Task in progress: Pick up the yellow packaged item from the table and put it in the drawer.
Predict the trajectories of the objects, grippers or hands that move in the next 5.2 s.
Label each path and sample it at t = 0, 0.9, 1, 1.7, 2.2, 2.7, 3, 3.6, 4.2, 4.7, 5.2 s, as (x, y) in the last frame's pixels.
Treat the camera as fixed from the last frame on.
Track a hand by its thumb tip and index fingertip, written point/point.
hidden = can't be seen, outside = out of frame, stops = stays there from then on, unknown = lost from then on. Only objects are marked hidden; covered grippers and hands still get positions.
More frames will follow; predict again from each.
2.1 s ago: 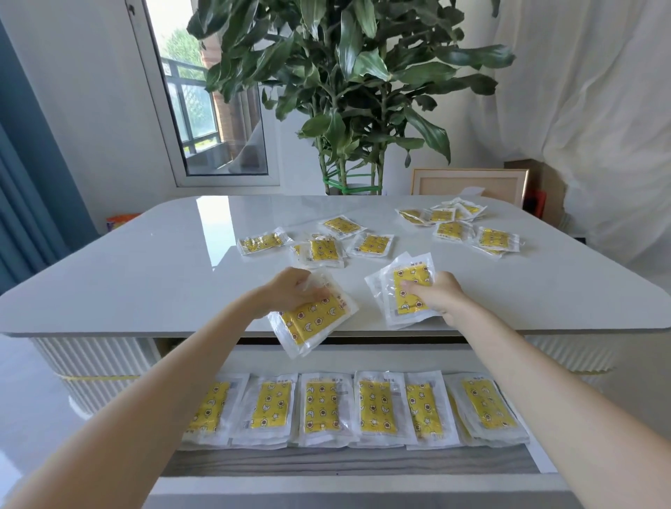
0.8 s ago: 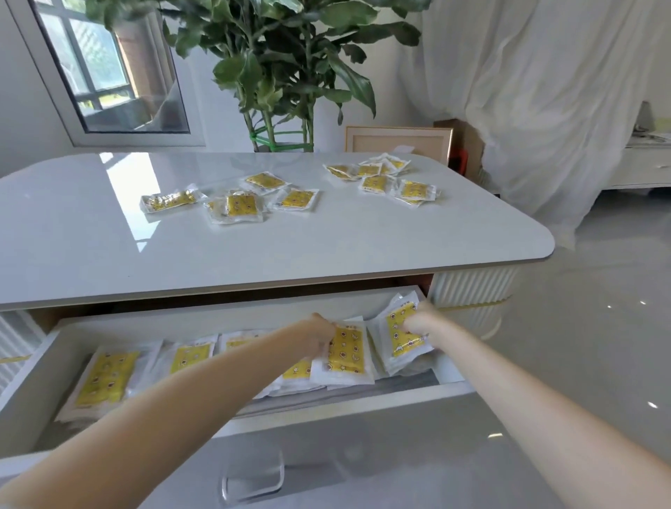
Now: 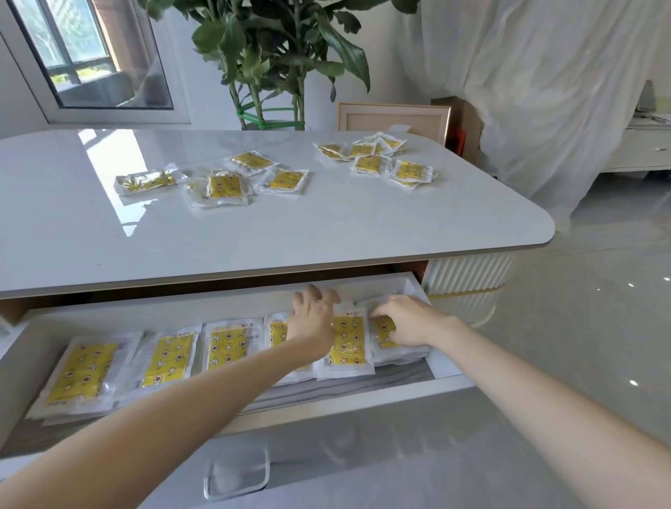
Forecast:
yellow packet in clear wrapper: (224, 186) (224, 186) (224, 186) (224, 186) (226, 181) (223, 184) (218, 181) (214, 181) (209, 182) (211, 183) (200, 171)
yellow packet in clear wrapper: (252, 162) (252, 162) (252, 162) (252, 162) (252, 162) (252, 162) (252, 162) (245, 157) (264, 152) (291, 189) (294, 193)
yellow packet in clear wrapper: (285, 180) (285, 180) (285, 180) (285, 180) (283, 180) (286, 185) (286, 196) (286, 196) (286, 196) (286, 196) (306, 214)
left hand: (324, 323)/(336, 294) (359, 373)/(353, 318) (358, 364)/(351, 315) (293, 207)/(298, 185) (237, 183)/(224, 166) (240, 187)/(227, 170) (230, 184)/(218, 167) (227, 176)/(218, 158) (231, 178)/(199, 153) (230, 180)/(195, 165) (226, 177)/(198, 188)
right hand: (396, 329)/(368, 311) (398, 364)/(371, 310) (394, 362)/(375, 312) (364, 212)/(355, 204) (283, 194)/(280, 177) (266, 185)/(270, 190) (269, 162)/(268, 159) (239, 168)/(263, 154) (263, 154)/(280, 154) (285, 186)/(299, 188) (272, 194)/(307, 185)

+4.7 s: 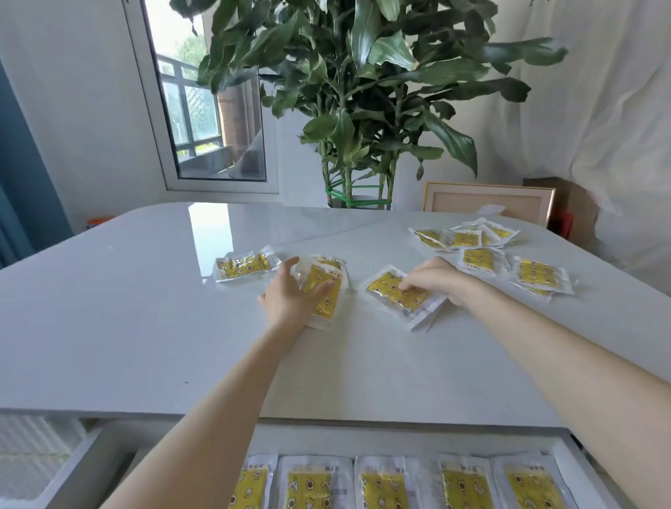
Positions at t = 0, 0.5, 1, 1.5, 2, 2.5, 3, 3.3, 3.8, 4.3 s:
yellow packet in clear wrapper: (321, 291) (320, 287) (286, 331) outside outside outside outside stops
yellow packet in clear wrapper: (398, 291) (401, 296) (382, 336) outside (247, 488) (242, 483) (234, 502) stops
yellow packet in clear wrapper: (417, 314) (414, 323) (388, 387) outside outside outside hidden hidden hidden hidden
left hand: (334, 279)/(297, 257) (332, 277)/(301, 288) (286, 301)/(280, 308) (161, 482)/(162, 481) (146, 495)/(139, 507) (118, 500)/(128, 438) outside/(227, 462) outside/(228, 458) outside/(231, 461) (227, 338)/(238, 310)
right hand: (391, 287)/(405, 288) (378, 297)/(413, 284) (364, 333)/(371, 337) outside (231, 503)/(245, 486) (247, 490)/(267, 466) outside/(237, 504) outside/(237, 507) outside/(257, 497) (327, 346)/(318, 330)

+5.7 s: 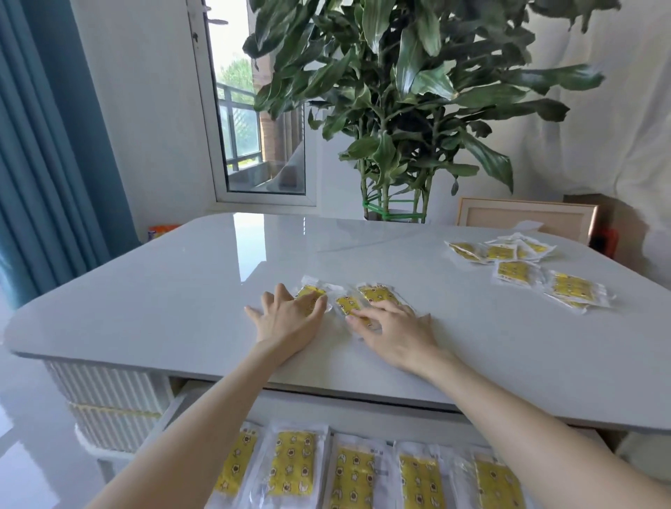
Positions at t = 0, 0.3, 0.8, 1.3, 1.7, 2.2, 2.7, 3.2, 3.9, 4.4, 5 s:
yellow packet in clear wrapper: (310, 295) (327, 316) (325, 319) (323, 318) (322, 319) (323, 317) (298, 318) (224, 450) (221, 450) (221, 458) (225, 452)
yellow packet in clear wrapper: (380, 296) (395, 318) (408, 325) (391, 313) (377, 334) (378, 336) (393, 336) (362, 482) (374, 466) (371, 473) (370, 480)
yellow packet in clear wrapper: (351, 309) (377, 342) (377, 342) (377, 342) (380, 363) (383, 369) (392, 389) outside outside hidden hidden
left hand: (321, 295)/(322, 294) (333, 316)/(332, 311) (332, 319)/(317, 297) (329, 317)/(318, 299) (329, 316)/(315, 299) (328, 316)/(311, 292) (294, 317)/(285, 313) (215, 458)/(223, 450) (209, 458)/(206, 456) (213, 456)/(213, 416) (325, 425)/(333, 405)
right hand: (348, 316)/(351, 312) (400, 309)/(396, 319) (394, 335)/(424, 305) (385, 307)/(403, 306) (373, 326)/(398, 317) (360, 343)/(390, 324) (374, 345)/(383, 336) (345, 502)/(345, 500) (369, 485)/(369, 477) (377, 479)/(400, 428) (412, 417)/(406, 412)

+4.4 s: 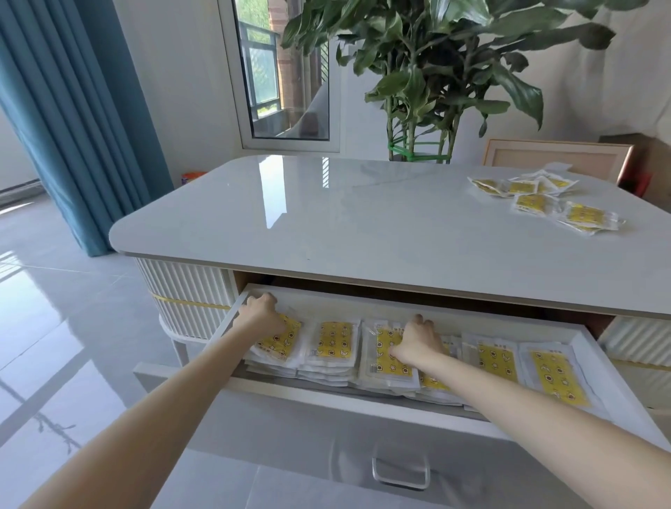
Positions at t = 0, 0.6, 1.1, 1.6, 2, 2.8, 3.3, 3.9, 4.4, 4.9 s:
yellow packet in clear wrapper: (532, 203) (532, 203) (532, 203) (532, 203) (536, 202) (506, 229) (488, 242) (489, 247) stops
bunch of yellow packets: (586, 216) (586, 216) (586, 216) (586, 216) (587, 215) (559, 238) (549, 260) (522, 251) (522, 245) (554, 240)
left hand: (276, 328)/(271, 306) (366, 292)/(370, 283) (480, 225)/(483, 214) (540, 222)/(538, 195) (546, 212)/(550, 206) (508, 241)/(517, 241) (504, 251)/(483, 223) (527, 262)/(481, 253) (531, 265)/(493, 231) (507, 268)/(471, 253)
right hand: (399, 350)/(418, 319) (431, 287)/(426, 286) (573, 253)/(568, 237) (572, 232)/(580, 211) (567, 223)/(560, 215) (545, 251)/(554, 262) (538, 263)/(576, 218) (516, 259)/(533, 253) (513, 246)/(520, 240) (552, 231)/(564, 230)

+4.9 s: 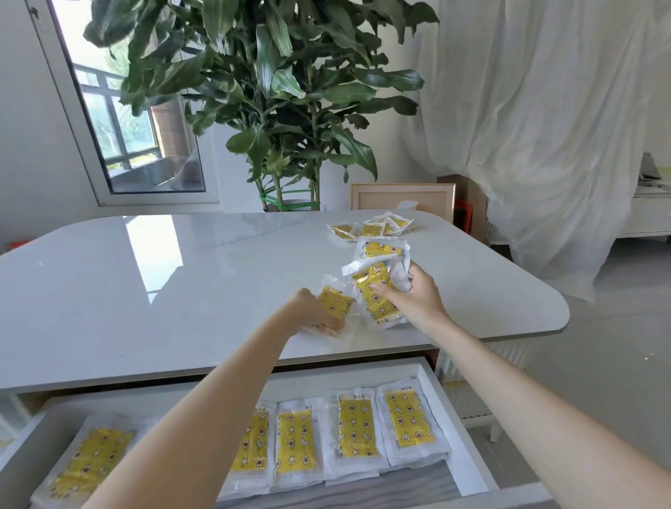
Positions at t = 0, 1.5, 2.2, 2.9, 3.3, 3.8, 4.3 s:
yellow packet in clear wrapper: (333, 304) (326, 298) (286, 370) (213, 460) (221, 457) (217, 477) (227, 478)
bunch of yellow packets: (377, 289) (367, 299) (366, 373) (299, 437) (290, 435) (288, 447) (298, 445)
left hand: (345, 321)/(318, 309) (334, 287)/(335, 277) (297, 343)/(299, 339) (218, 450)/(228, 427) (221, 443)/(219, 396) (241, 496)/(266, 417) (260, 494)/(268, 411)
right hand: (369, 283)/(385, 277) (366, 288)/(386, 278) (359, 351)/(356, 353) (301, 418)/(308, 424) (295, 405)/(312, 421) (294, 478)/(284, 410) (305, 482)/(291, 416)

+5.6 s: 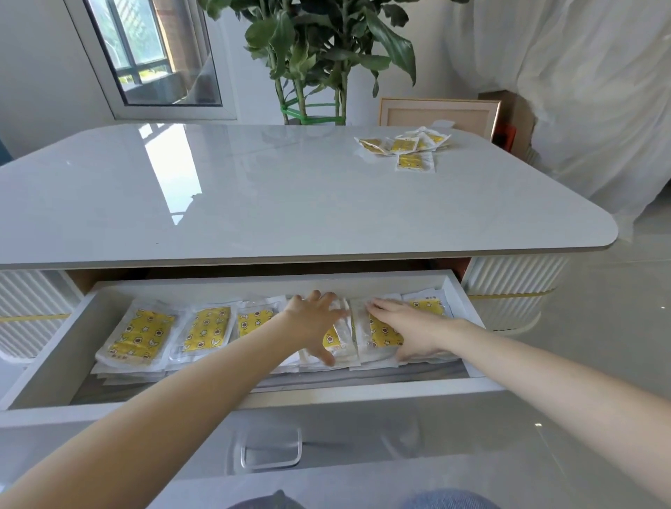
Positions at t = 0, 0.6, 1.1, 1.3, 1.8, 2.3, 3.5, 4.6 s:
loose pile of yellow packets: (398, 150) (398, 150) (398, 150) (398, 150) (398, 150) (398, 146) (381, 161) (314, 208)
bunch of yellow packets: (430, 139) (430, 139) (430, 139) (430, 139) (430, 139) (428, 131) (402, 147) (351, 176)
left hand: (336, 359)/(350, 302) (334, 360)/(357, 302) (340, 225)/(352, 207) (338, 194)/(346, 175) (372, 156)/(372, 134) (415, 153)/(399, 130) (394, 162)/(386, 153) (323, 220)/(320, 198)
right hand: (394, 355)/(365, 297) (382, 357)/(365, 307) (404, 217)/(394, 210) (410, 197)/(403, 186) (419, 157)/(418, 149) (421, 139)/(430, 125) (402, 145)/(402, 141) (343, 184)/(349, 176)

